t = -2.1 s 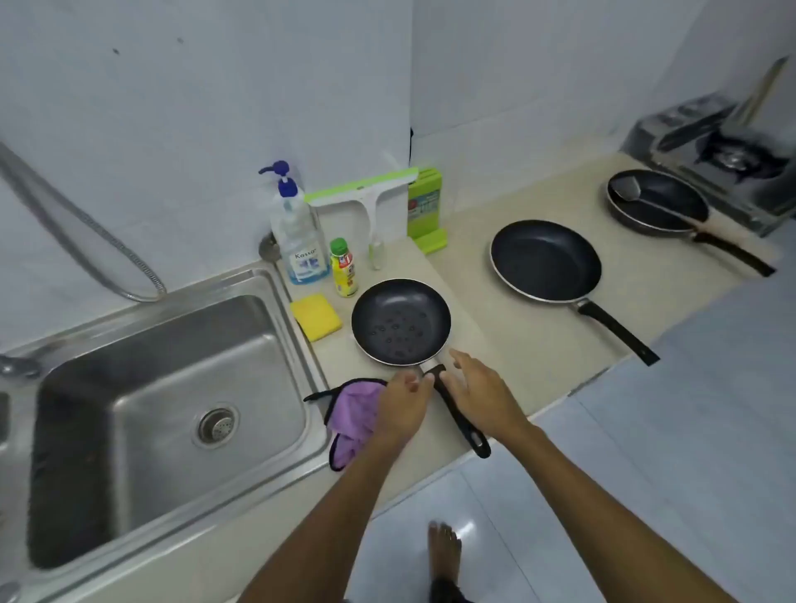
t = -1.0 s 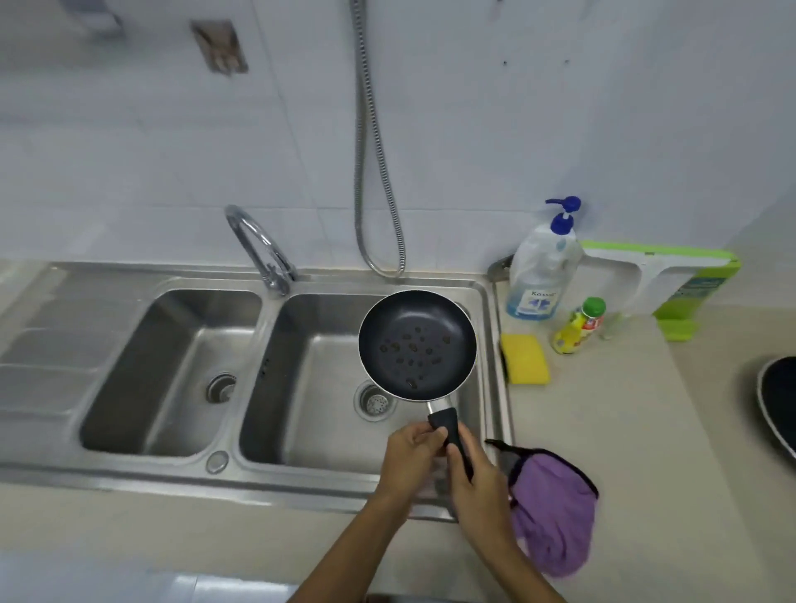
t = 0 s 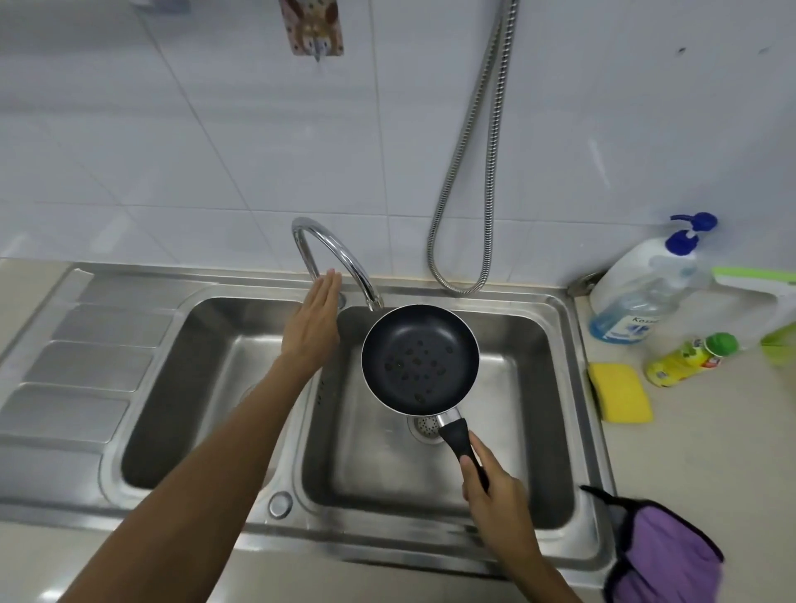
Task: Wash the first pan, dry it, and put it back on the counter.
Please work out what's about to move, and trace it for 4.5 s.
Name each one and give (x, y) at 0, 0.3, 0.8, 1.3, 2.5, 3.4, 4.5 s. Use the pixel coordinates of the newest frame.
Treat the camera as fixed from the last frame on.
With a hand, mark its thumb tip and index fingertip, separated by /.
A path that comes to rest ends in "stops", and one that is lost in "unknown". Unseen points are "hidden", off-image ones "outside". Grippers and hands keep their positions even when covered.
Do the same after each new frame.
yellow and green sponge: (619, 392) (619, 392) (619, 392) (619, 392) (619, 392) (464, 352) (427, 374)
chrome faucet lever: (333, 293) (333, 294) (334, 311) (335, 314) (331, 293) stops
left hand: (319, 322)/(330, 278) (325, 327)/(332, 283) (333, 380)/(335, 341) (338, 365)/(331, 343) (459, 412)/(467, 439) (440, 421)/(432, 441) (429, 438)/(416, 456)
right hand: (461, 461)/(460, 429) (460, 459)/(459, 426) (455, 465)/(455, 433) (461, 468)/(459, 437) (469, 464)/(461, 449) (461, 377)/(452, 356) (445, 416)/(425, 385)

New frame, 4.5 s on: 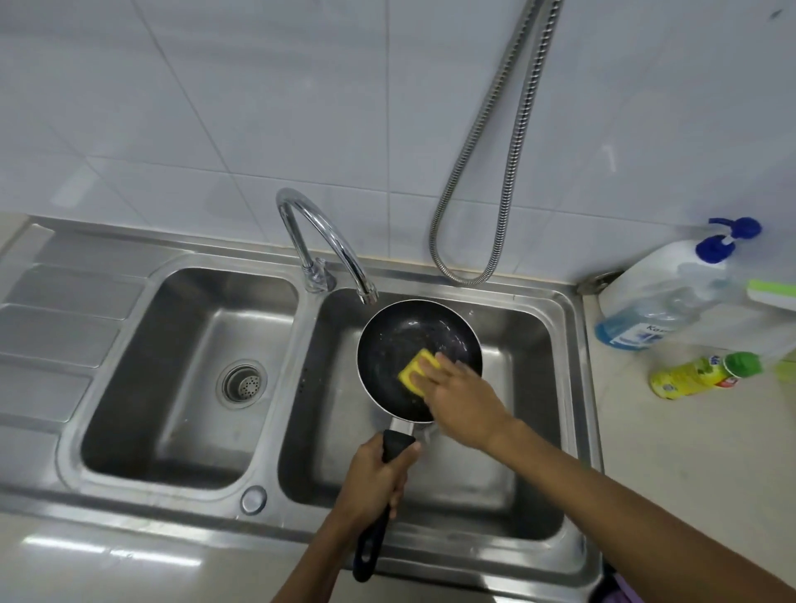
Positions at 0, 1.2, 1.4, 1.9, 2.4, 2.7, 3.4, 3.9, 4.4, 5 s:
small black frying pan: (419, 361) (435, 377) (429, 371) (412, 375) (373, 380) (379, 381) (417, 357) (429, 330) (432, 332) (419, 359)
yellow and green sponge: (420, 372) (415, 356) (438, 371) (452, 369) (497, 357) (535, 367) (628, 391) stops
chrome faucet lever: (318, 272) (318, 272) (318, 272) (318, 272) (318, 272) (318, 272) (318, 272) (318, 272) (320, 273) (323, 295)
left hand: (418, 445)/(403, 462) (436, 463)/(424, 474) (431, 456)/(416, 468) (414, 462)/(399, 473) (391, 466)/(374, 482) (395, 466)/(380, 481) (418, 428)/(432, 446) (438, 403)/(455, 419) (328, 284)/(326, 257) (317, 357)/(313, 313)
right hand: (436, 418)/(417, 383) (418, 378)/(407, 357) (446, 399)/(433, 372) (464, 357)/(444, 327) (489, 357)/(481, 376) (490, 366)/(489, 386) (568, 387)/(588, 362) (448, 421)/(431, 412) (459, 427)/(445, 424) (458, 449)/(446, 435)

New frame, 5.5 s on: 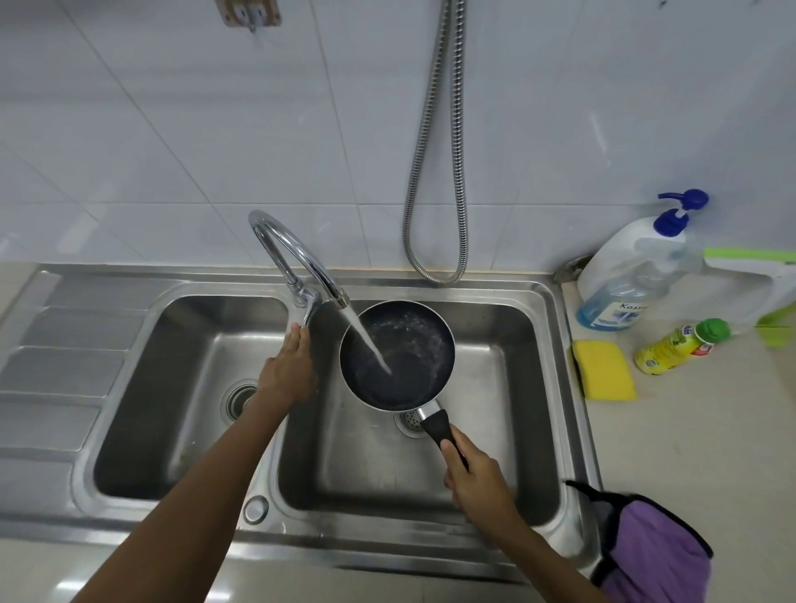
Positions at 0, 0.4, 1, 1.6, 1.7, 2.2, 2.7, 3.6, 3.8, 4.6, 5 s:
small black frying pan: (397, 357) (395, 354) (418, 361) (416, 363) (418, 358) (428, 343) (425, 338) (488, 373) (499, 370) (474, 365) (467, 377)
purple cloth with black trim: (657, 551) (657, 551) (657, 551) (657, 551) (657, 551) (657, 551) (657, 551) (528, 430) (476, 379) (480, 382) (484, 389)
chrome faucet lever: (308, 308) (310, 309) (310, 310) (306, 286) stops
left hand: (309, 371)/(300, 327) (304, 362)/(306, 324) (303, 361)/(308, 328) (301, 283)/(305, 279) (302, 281)/(308, 282) (436, 420)/(450, 439) (459, 436)/(463, 431) (469, 463)/(457, 482) (469, 466)/(456, 478) (433, 445)/(416, 458) (422, 447)/(399, 461)
right hand: (445, 440)/(435, 421) (440, 445)/(436, 417) (458, 450)/(452, 422) (485, 451)/(485, 397) (489, 453)/(487, 399) (472, 456)/(472, 419) (542, 486)/(555, 455) (499, 437)/(498, 394) (438, 393)/(438, 358) (467, 402)/(450, 369) (477, 416)/(462, 379)

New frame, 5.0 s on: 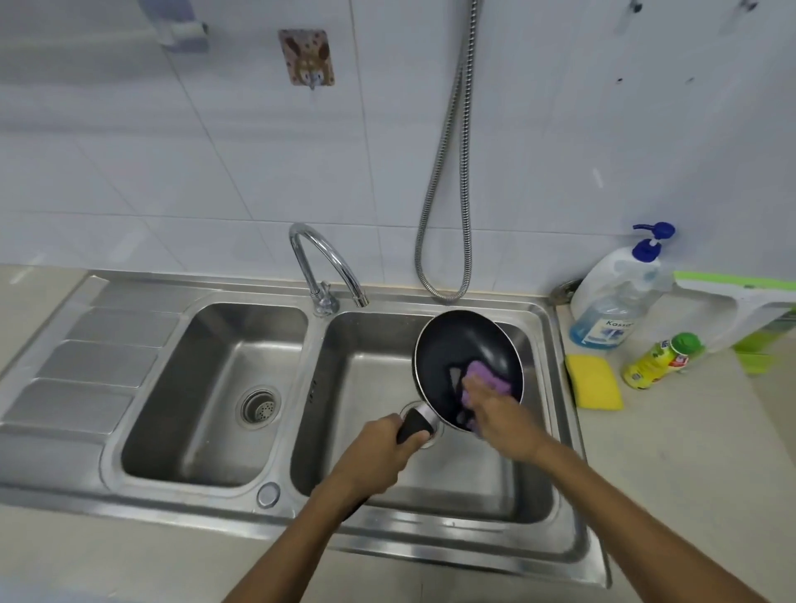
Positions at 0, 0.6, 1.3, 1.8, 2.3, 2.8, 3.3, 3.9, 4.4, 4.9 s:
small black frying pan: (468, 369) (474, 368) (488, 395) (471, 394) (468, 330) (455, 347) (439, 359) (579, 398) (711, 468) (708, 473)
purple cloth with black trim: (483, 385) (463, 432) (501, 353) (479, 356) (424, 351) (420, 343) (597, 478) (616, 528) stops
left hand: (426, 429)/(406, 442) (437, 437)/(430, 439) (397, 455)/(405, 431) (400, 451)/(406, 428) (443, 417)/(438, 429) (439, 433)/(432, 450) (438, 443)/(430, 460) (624, 521)/(631, 534) outside outside
right hand: (476, 410)/(464, 379) (463, 405)/(451, 418) (488, 322)/(482, 341) (486, 345)/(479, 345) (418, 331)/(408, 309) (416, 351)/(407, 346) (591, 485)/(578, 483) (627, 547)/(623, 516) outside outside

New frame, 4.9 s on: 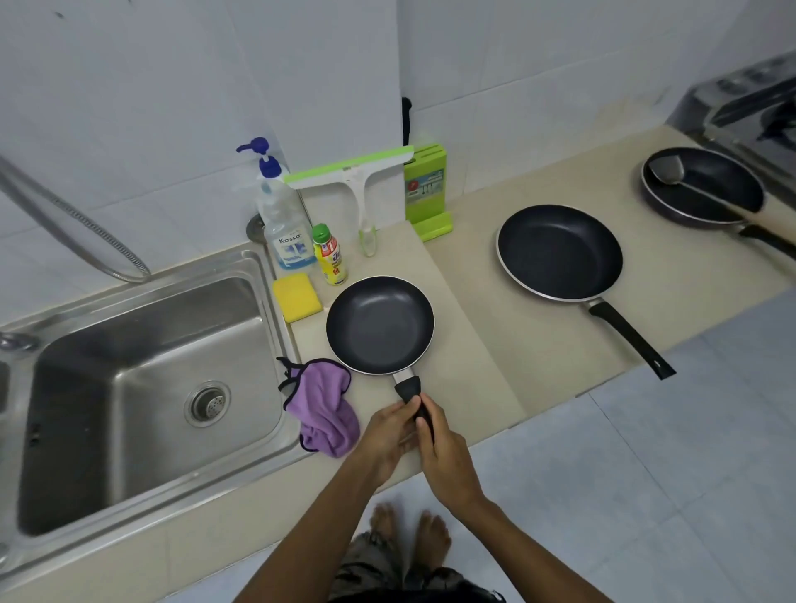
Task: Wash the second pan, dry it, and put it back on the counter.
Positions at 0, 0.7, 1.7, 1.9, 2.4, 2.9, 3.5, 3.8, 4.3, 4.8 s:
large black frying pan: (560, 254) (560, 254) (565, 248) (575, 234) (413, 243) (146, 391) (111, 356) (98, 358) (88, 377) (92, 374)
chrome faucet lever: (12, 341) (12, 341) (12, 341) (12, 341) (12, 341) (12, 341) (12, 341) outside (3, 355) (3, 355)
left hand: (422, 399)/(432, 407) (472, 362)/(452, 342) (613, 310)/(616, 319) (622, 296)/(623, 310) (483, 357)/(496, 375) (221, 467)/(233, 489) outside outside outside (79, 450)/(69, 458)
right hand: (417, 423)/(418, 396) (490, 392)/(497, 367) (626, 307)/(610, 305) (627, 311)/(616, 298) (491, 388)/(485, 351) (234, 473)/(209, 460) (164, 416)/(156, 396) (142, 421)/(148, 400) (138, 451)/(119, 430) (133, 454)/(129, 430)

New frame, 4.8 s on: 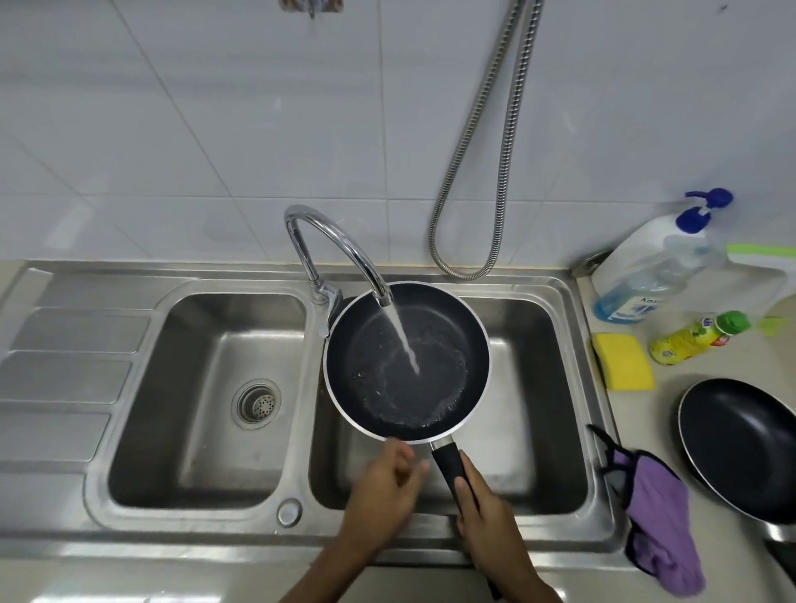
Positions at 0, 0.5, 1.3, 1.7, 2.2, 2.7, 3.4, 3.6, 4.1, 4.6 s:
large black frying pan: (407, 362) (415, 357) (430, 372) (444, 361) (446, 364) (423, 362) (425, 386) (432, 388) (458, 391) (476, 382)
yellow and green sponge: (623, 362) (623, 362) (623, 362) (623, 362) (623, 362) (623, 362) (608, 347) (570, 337) (470, 401) (464, 388)
chrome faucet lever: (331, 308) (331, 308) (331, 308) (329, 306) (327, 285) stops
left hand: (427, 462)/(413, 463) (454, 457)/(465, 464) (320, 365)/(332, 377) (329, 329)/(337, 328) (358, 373)/(358, 386) (492, 448)/(485, 463) (475, 485)/(471, 505) (466, 491)/(463, 519) (463, 508)/(448, 528) (460, 500)/(445, 518)
right hand: (454, 480)/(450, 448) (460, 479)/(453, 446) (483, 490)/(486, 463) (490, 489)/(489, 455) (490, 493)/(490, 459) (477, 502)/(468, 461) (594, 368)/(604, 351) (567, 352)/(577, 327) (480, 426)/(467, 401) (477, 421)/(463, 396)

